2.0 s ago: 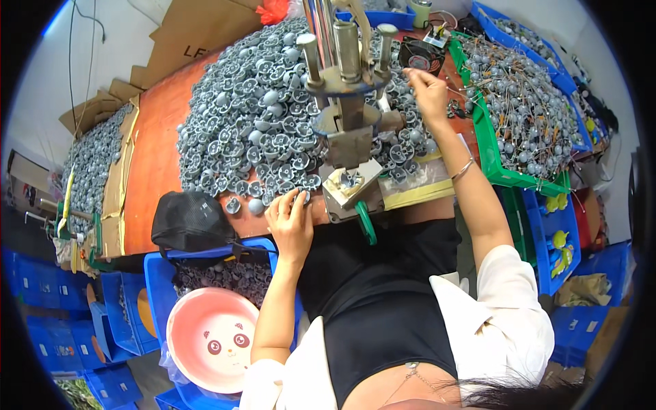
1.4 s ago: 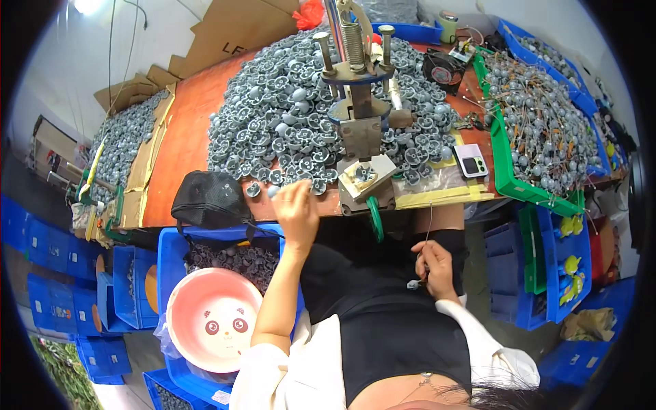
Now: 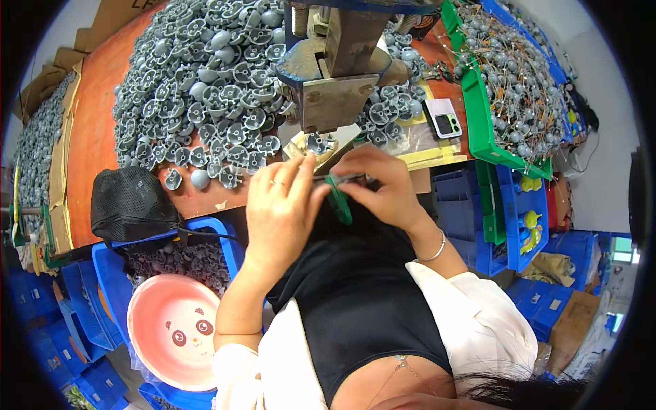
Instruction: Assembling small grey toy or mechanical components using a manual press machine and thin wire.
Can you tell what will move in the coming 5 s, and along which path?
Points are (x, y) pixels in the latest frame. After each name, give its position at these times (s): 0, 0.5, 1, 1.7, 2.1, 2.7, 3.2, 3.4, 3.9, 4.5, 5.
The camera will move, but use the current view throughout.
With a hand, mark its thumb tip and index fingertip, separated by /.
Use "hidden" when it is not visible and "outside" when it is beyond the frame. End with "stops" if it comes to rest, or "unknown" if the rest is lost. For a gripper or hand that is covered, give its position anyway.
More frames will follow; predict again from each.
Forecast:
press lever with red knob: (381, 43) (381, 43) (381, 43) (379, 19) (545, 236) (409, 19) stops
thin wire with grey ball: (343, 179) (313, 158) (317, 167) (328, 157) (327, 159) (357, 219) hidden hidden hidden hidden hidden
thin wire with grey ball: hidden hidden hidden hidden hidden hidden (471, 71) (490, 76) (565, 80) (372, 242) (373, 235)
grey plastic half shell: (320, 145) hidden hidden (324, 142) (322, 145) (360, 247) hidden hidden hidden hidden hidden
grey plastic half shell: (319, 179) (310, 154) (317, 145) (321, 138) (318, 142) (352, 242) hidden hidden hidden hidden hidden
grey plastic half shell: hidden hidden hidden hidden hidden hidden hidden hidden (248, 117) (325, 139) (318, 147)
left hand: (319, 185)/(314, 154) (310, 167)/(306, 150) (314, 154)/(309, 141) (309, 155)/(311, 140) (311, 153)/(310, 141) (331, 244)/(339, 250) (81, 177)/(78, 166) (183, 148)/(178, 134) (245, 128)/(240, 110) (316, 154)/(318, 138) (316, 158)/(311, 135)
right hand: (343, 187)/(342, 167) (328, 166)/(333, 148) (327, 169)/(335, 168) outside (524, 299)/(498, 250) (414, 78)/(409, 68) (474, 81)/(478, 78) (503, 71)/(498, 78) (595, 95)/(580, 79) (394, 237)/(383, 242) (401, 213)/(384, 219)

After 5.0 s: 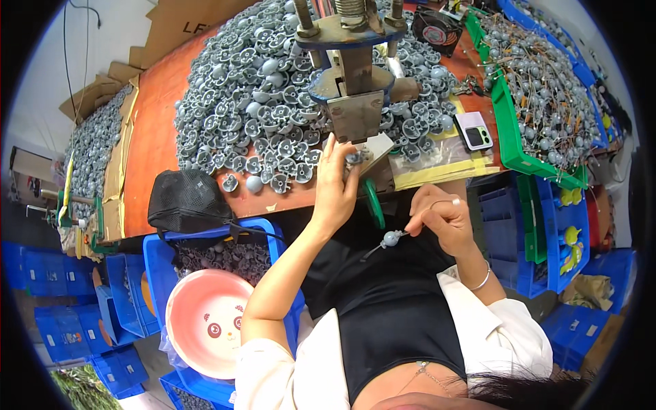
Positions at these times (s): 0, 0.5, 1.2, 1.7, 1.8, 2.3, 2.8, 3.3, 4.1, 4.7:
thin wire with grey ball: (400, 235) (413, 218) (363, 170) (357, 167) (359, 164) (358, 186) (361, 192) (362, 194) (368, 198) (360, 178)
grey plastic half shell: hidden hidden (236, 146) (233, 149) (225, 149) (339, 177) (341, 185) (342, 189) (365, 198) (361, 182)
left hand: (356, 170)/(352, 150) (235, 144)/(225, 135) (241, 151)/(233, 141) (234, 152)/(230, 140) (226, 151)/(222, 139) (334, 183)/(329, 165) (337, 189)/(332, 174) (337, 192)/(332, 181) (363, 199)/(362, 188) (344, 190)/(326, 165)
right hand: (424, 215)/(411, 222) (428, 202)/(414, 212) (371, 177)/(367, 169) (374, 168)/(371, 162) (377, 167)/(373, 160) (377, 201)/(385, 210) (374, 206)/(388, 215) (374, 213)/(390, 222) (379, 204)/(383, 218) (371, 178)/(372, 171)

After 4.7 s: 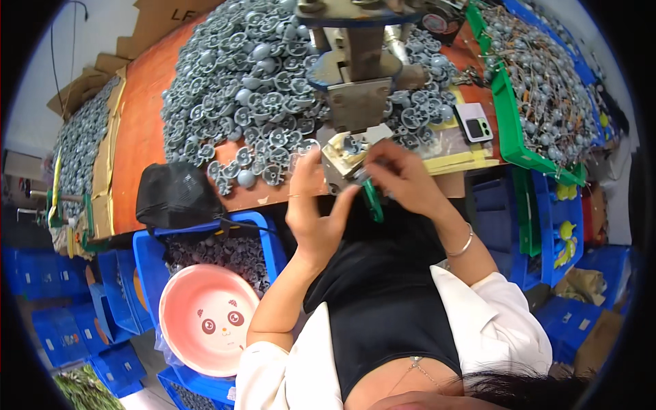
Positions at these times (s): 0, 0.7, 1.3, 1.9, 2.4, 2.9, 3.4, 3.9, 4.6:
press lever with red knob: (396, 44) (396, 44) (436, 181) (402, 47) stops
thin wire with grey ball: (359, 170) (369, 164) (371, 166) (207, 168) hidden hidden hidden hidden hidden
thin wire with grey ball: hidden hidden hidden hidden (536, 50) (526, 54) (508, 60) (421, 279) (331, 219)
grey plastic half shell: (354, 147) (354, 145) (286, 135) (208, 129) hidden hidden hidden hidden hidden
grey plastic half shell: (360, 174) (352, 141) (286, 131) (209, 125) hidden hidden hidden hidden hidden
grey plastic half shell: hidden hidden hidden hidden hidden hidden (337, 153) (358, 146) (358, 146)
left hand: (343, 183)/(323, 156) (347, 155)/(343, 143) (347, 157)/(343, 148) (176, 141)/(178, 132) (260, 186)/(255, 168) (300, 166)/(299, 151) (349, 155)/(342, 141) (312, 149)/(315, 127) (241, 142)/(236, 131)
right hand: (370, 170)/(371, 163) (392, 126)/(395, 125) (413, 203)/(437, 196) (497, 47)/(496, 48) (538, 46)/(545, 59) (557, 24)/(558, 28) (591, 87)/(570, 68) (416, 290)/(409, 303) (337, 223)/(335, 244)

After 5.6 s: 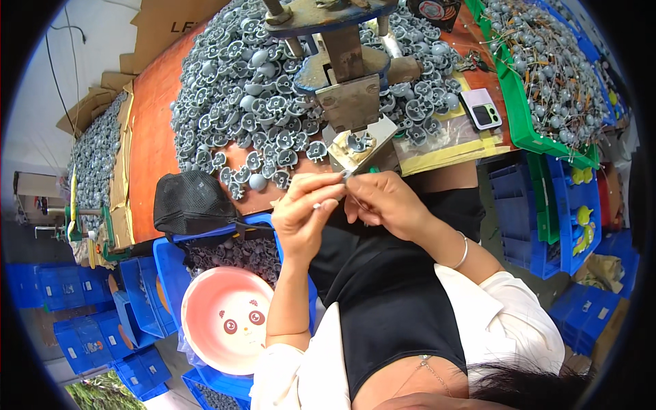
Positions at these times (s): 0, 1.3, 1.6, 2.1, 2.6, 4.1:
press lever with red knob: (390, 41) (390, 41) outside (389, 29) stops
thin wire with grey ball: (346, 190) (364, 166) (359, 158) (349, 151) hidden hidden
grey plastic half shell: (346, 176) (355, 140) (348, 137) (351, 142) hidden hidden
left hand: (341, 201)/(341, 187) (350, 152)/(346, 138) (346, 152)/(341, 141) (350, 181)/(348, 185) (108, 184)/(117, 162) (301, 182)/(297, 166)
right hand: (350, 187)/(346, 201) (429, 49)/(416, 50) outside (448, 75)/(457, 54) (484, 119)/(482, 115) (544, 68)/(544, 69)

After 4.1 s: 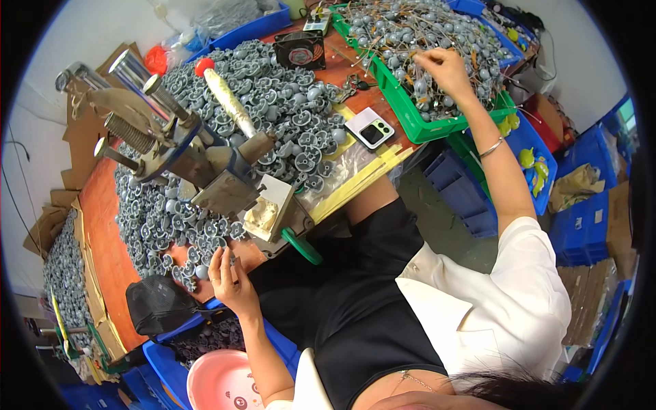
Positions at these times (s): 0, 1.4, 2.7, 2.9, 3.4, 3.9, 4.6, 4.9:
thin wire with grey ball: (414, 56) (285, 331) (293, 298) (294, 295) (288, 287) (269, 252) (269, 265) (290, 261)
grey plastic half shell: (230, 260) (257, 219) stops
grey plastic half shell: hidden hidden hidden hidden (131, 244) (234, 249) (258, 263) (273, 245)
left hand: (237, 261)/(227, 249) (266, 222)/(257, 211) (157, 242)/(143, 224) (155, 252)/(151, 245) (148, 247)/(145, 240) (244, 253)/(232, 238) (259, 269)/(241, 246) (290, 273)/(283, 257)
right hand: (418, 57)/(419, 57) (313, 325)/(313, 333) (312, 295)/(322, 300) (311, 296)/(315, 302) (303, 287)/(307, 292) (282, 254)/(296, 256) (283, 267)/(295, 267) (284, 251)/(289, 260)

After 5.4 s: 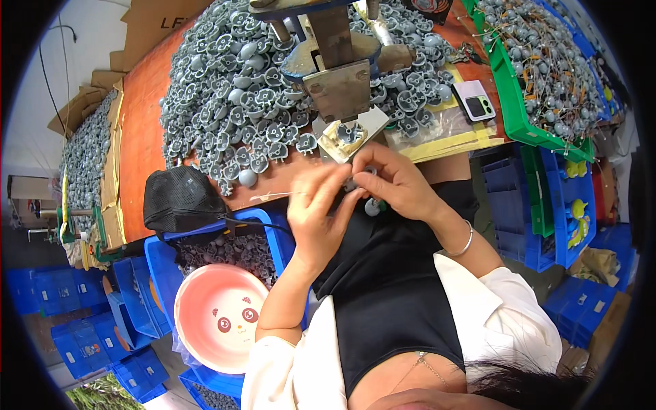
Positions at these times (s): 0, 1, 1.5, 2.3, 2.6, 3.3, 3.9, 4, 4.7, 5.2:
press lever with red knob: (378, 29) (378, 29) (434, 158) (376, 18) stops
thin wire with grey ball: (357, 189) (354, 158) (350, 154) hidden hidden hidden hidden hidden hidden hidden
thin wire with grey ball: hidden hidden hidden hidden hidden (555, 8) (463, 160) (420, 227) (318, 229) (328, 204)
grey plastic half shell: (351, 183) (343, 129) hidden hidden hidden hidden hidden hidden hidden hidden
grey plastic half shell: hidden hidden hidden hidden hidden (245, 168) (265, 159) (306, 147) (345, 136) (345, 136)
left hand: (345, 186)/(330, 164) (340, 146)/(336, 131) (336, 146)/(332, 134) (127, 184)/(131, 172) (242, 168)/(240, 157) (260, 170)/(246, 160) (277, 162)/(268, 146) (309, 155)/(305, 142) (332, 154)/(332, 135) (194, 142)/(191, 130)
right hand: (362, 172)/(363, 167) (386, 14)/(376, 11) (404, 228)/(437, 205) (480, 43)/(479, 42) (504, 24)/(505, 27) unknown

